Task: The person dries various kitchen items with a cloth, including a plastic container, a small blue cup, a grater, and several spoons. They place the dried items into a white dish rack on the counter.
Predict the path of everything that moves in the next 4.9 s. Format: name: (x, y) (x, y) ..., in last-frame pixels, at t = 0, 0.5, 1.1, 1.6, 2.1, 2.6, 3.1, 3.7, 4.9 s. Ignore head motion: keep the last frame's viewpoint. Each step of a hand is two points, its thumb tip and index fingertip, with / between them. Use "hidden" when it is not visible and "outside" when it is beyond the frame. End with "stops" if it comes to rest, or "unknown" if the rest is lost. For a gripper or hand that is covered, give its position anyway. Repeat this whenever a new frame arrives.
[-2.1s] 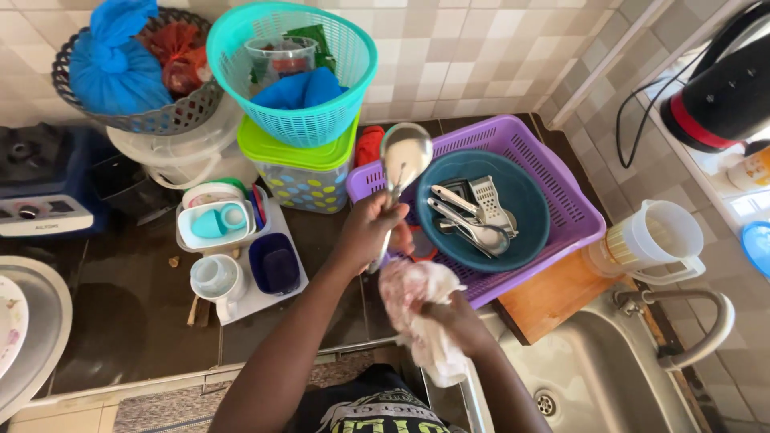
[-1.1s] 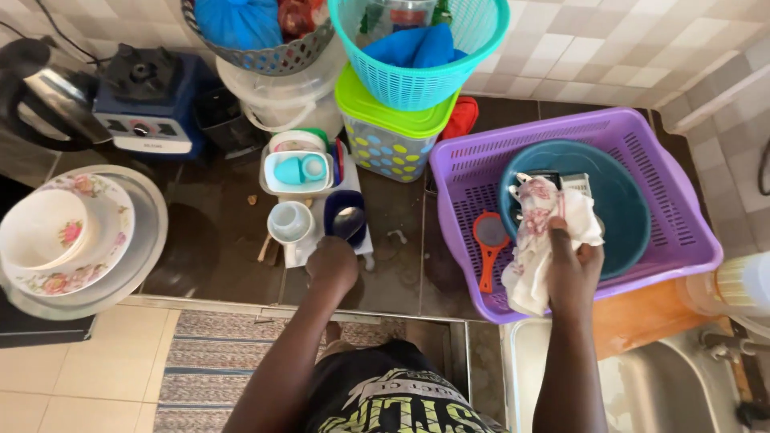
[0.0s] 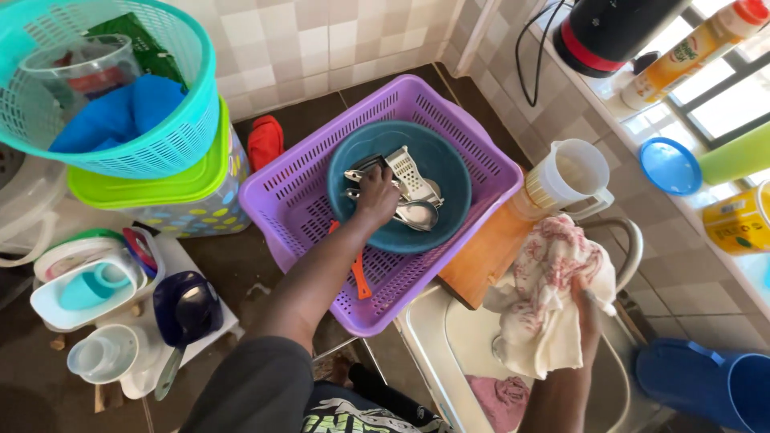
white cloth with red print: (551, 295) (491, 255) (382, 248) (409, 274) (391, 258) (434, 185) (422, 199) (396, 269) (375, 325)
large steel serving spoon: (405, 210) (394, 174) (382, 202) (385, 205) (364, 239) (396, 241) (387, 248) (394, 214) (343, 223)
left hand: (393, 193)/(395, 191) (387, 195)/(382, 187) (362, 246)/(368, 229) (367, 258)/(365, 240) (364, 270)/(363, 243) (379, 286)/(380, 286) (373, 289)/(373, 284) (378, 299)/(369, 275) (345, 245)/(369, 244)
right hand: (580, 278)/(561, 252) (501, 246)/(518, 220) (376, 242)/(387, 214) (388, 234)/(384, 231) (382, 257)/(410, 218) (428, 171)/(460, 140) (421, 176)/(429, 153) (390, 267)/(388, 249) (355, 312)/(347, 292)

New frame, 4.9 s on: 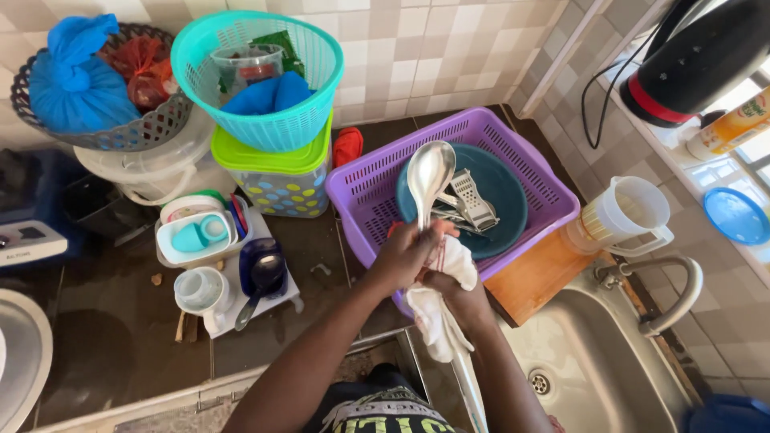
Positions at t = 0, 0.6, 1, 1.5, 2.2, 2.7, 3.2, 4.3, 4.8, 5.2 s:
white cloth with red print: (440, 295) (427, 306) (440, 306) (551, 299) (571, 335) (568, 291) (509, 230) (467, 259) (504, 255) (466, 262)
large steel serving spoon: (426, 204) (301, 268) (279, 276) stops
long steel serving spoon: (448, 198) (448, 198) (448, 198) (448, 198) (469, 200) (478, 215) (474, 238) (484, 205) (510, 216) (475, 208)
left hand: (432, 215)/(447, 224) (304, 264)/(316, 283) (282, 289)/(301, 299) (432, 211)/(432, 213) (450, 207)/(449, 208) (457, 221)/(454, 236) (460, 256)/(448, 256) (455, 258)/(456, 244) (477, 283)/(473, 272) (447, 282)/(454, 269)
right hand: (425, 280)/(420, 262) (418, 296)/(411, 281) (439, 288)/(433, 273) (578, 267)/(566, 254) (585, 312)/(573, 298) (578, 272)/(573, 259) (507, 216)/(524, 186) (471, 250)/(473, 227) (501, 234)/(501, 215) (471, 234)/(472, 222)

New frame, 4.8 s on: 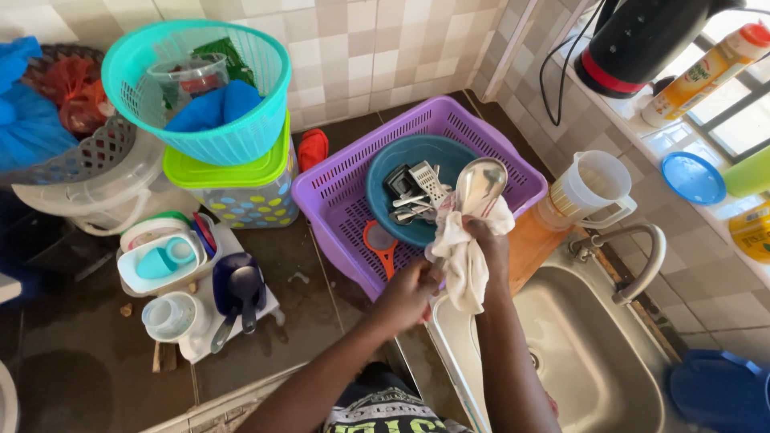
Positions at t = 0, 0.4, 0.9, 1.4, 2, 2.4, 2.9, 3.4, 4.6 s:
white cloth with red print: (466, 250) (429, 262) (448, 255) (438, 261) (454, 245) (424, 273) (403, 315) (405, 215) (432, 239)
long steel serving spoon: (467, 210) (433, 206) (452, 202) (453, 188) (475, 181) (413, 186) (371, 181) (379, 225) (361, 233)
left hand: (442, 282)/(438, 271) (414, 285)/(420, 270) (428, 287)/(434, 267) (415, 283)/(422, 272) (445, 316)/(444, 270) (429, 206)/(435, 208) (381, 191)/(400, 207) (384, 245)/(388, 258) (354, 270)/(355, 256)
right hand: (460, 230)/(459, 210) (430, 234)/(431, 220) (448, 227)/(444, 215) (440, 242)/(434, 229) (448, 219)/(461, 195) (417, 254)/(421, 224) (394, 296)/(397, 264) (404, 216)/(414, 188) (422, 220)/(429, 205)

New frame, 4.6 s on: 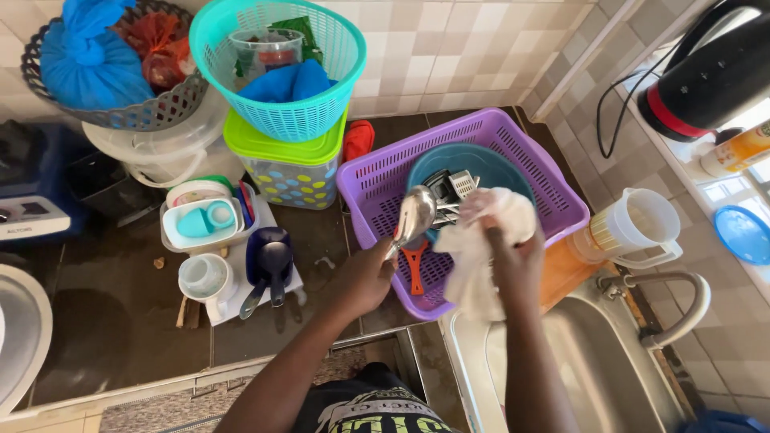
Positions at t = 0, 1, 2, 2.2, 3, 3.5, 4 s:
white cloth with red print: (481, 247) (445, 273) (605, 307) (609, 330) (578, 318) (545, 250) (483, 242)
long steel serving spoon: (407, 229) (311, 254) (269, 285) stops
steel tablespoon: hidden hidden hidden hidden hidden (478, 210) (457, 247)
left hand: (395, 264)/(396, 251) (306, 294)/(298, 280) (431, 212)/(430, 210) (446, 197)/(447, 198) (448, 194)/(448, 187) (459, 223)/(472, 218) (450, 257)/(464, 254)
right hand: (475, 226)/(482, 212) (446, 227)/(440, 221) (614, 289)/(611, 281) (612, 301)/(611, 295) (591, 287)/(584, 281) (559, 232)/(568, 221) (488, 207)/(495, 195)

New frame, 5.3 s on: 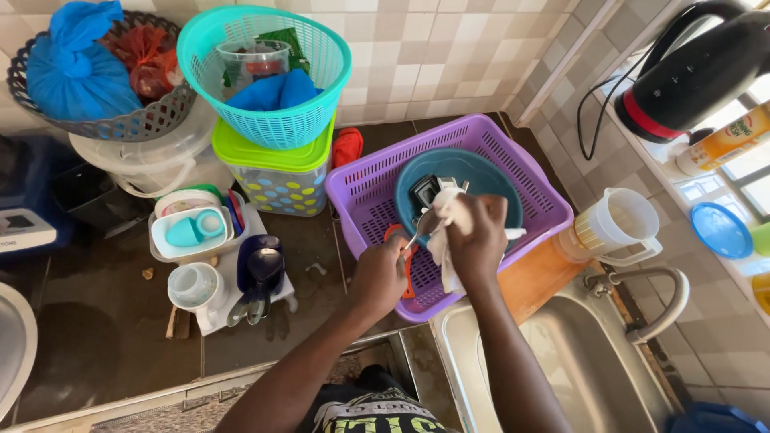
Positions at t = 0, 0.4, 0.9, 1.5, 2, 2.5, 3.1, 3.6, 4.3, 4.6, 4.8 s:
white cloth with red print: (448, 229) (433, 287) (434, 286) (433, 287) (443, 267) (448, 273) (412, 326) (435, 338) (534, 319) (596, 332) (600, 343)
steel tablespoon: (419, 233) (430, 227) (442, 228) (462, 220) (482, 212) (483, 208) (395, 230) (274, 268) (280, 271) stops
left hand: (405, 256)/(406, 249) (423, 258)/(422, 250) (426, 272)/(428, 259) (426, 279)/(426, 266) (444, 286)/(446, 268) (439, 297)/(419, 265) (401, 231)/(413, 248) (284, 260)/(289, 268) (384, 248)/(385, 254) (444, 211)/(448, 210) (456, 215)/(456, 211)
right hand: (448, 222)/(458, 201) (443, 240)/(432, 232) (428, 258)/(429, 235) (435, 248)/(433, 246) (447, 233)/(441, 231) (453, 238)/(446, 230) (397, 294)/(391, 280) (415, 304)/(416, 285) (545, 267)/(529, 261) (604, 280)/(581, 280) (601, 288)/(586, 294)

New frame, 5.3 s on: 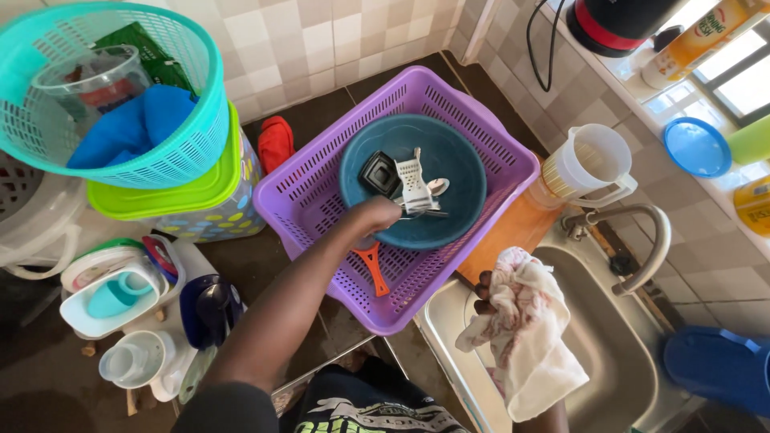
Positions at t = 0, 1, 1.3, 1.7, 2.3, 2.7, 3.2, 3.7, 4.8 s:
white cloth with red print: (525, 331) (412, 248) (407, 260) (439, 255) (381, 268) (376, 280) (392, 294) (393, 299) (404, 298)
steel tablespoon: (407, 213) (392, 259) (390, 263) (375, 245) (372, 269) (385, 253) (403, 233) (413, 218) (439, 207)
left hand: (390, 215)/(388, 223) (380, 280)/(395, 256) (380, 285)/(395, 265) (365, 270)/(374, 272) (364, 287)/(373, 272) (360, 281)/(367, 269) (370, 277)/(384, 270) (370, 283)/(380, 278) (380, 312)/(384, 300)
right hand: (517, 273)/(506, 271) (410, 207)/(418, 190) (412, 214)/(418, 198) (449, 217)/(460, 198) (382, 263)/(386, 243) (381, 263)/(385, 246) (397, 261)/(380, 246) (386, 257)/(376, 253) (414, 236)/(401, 247)

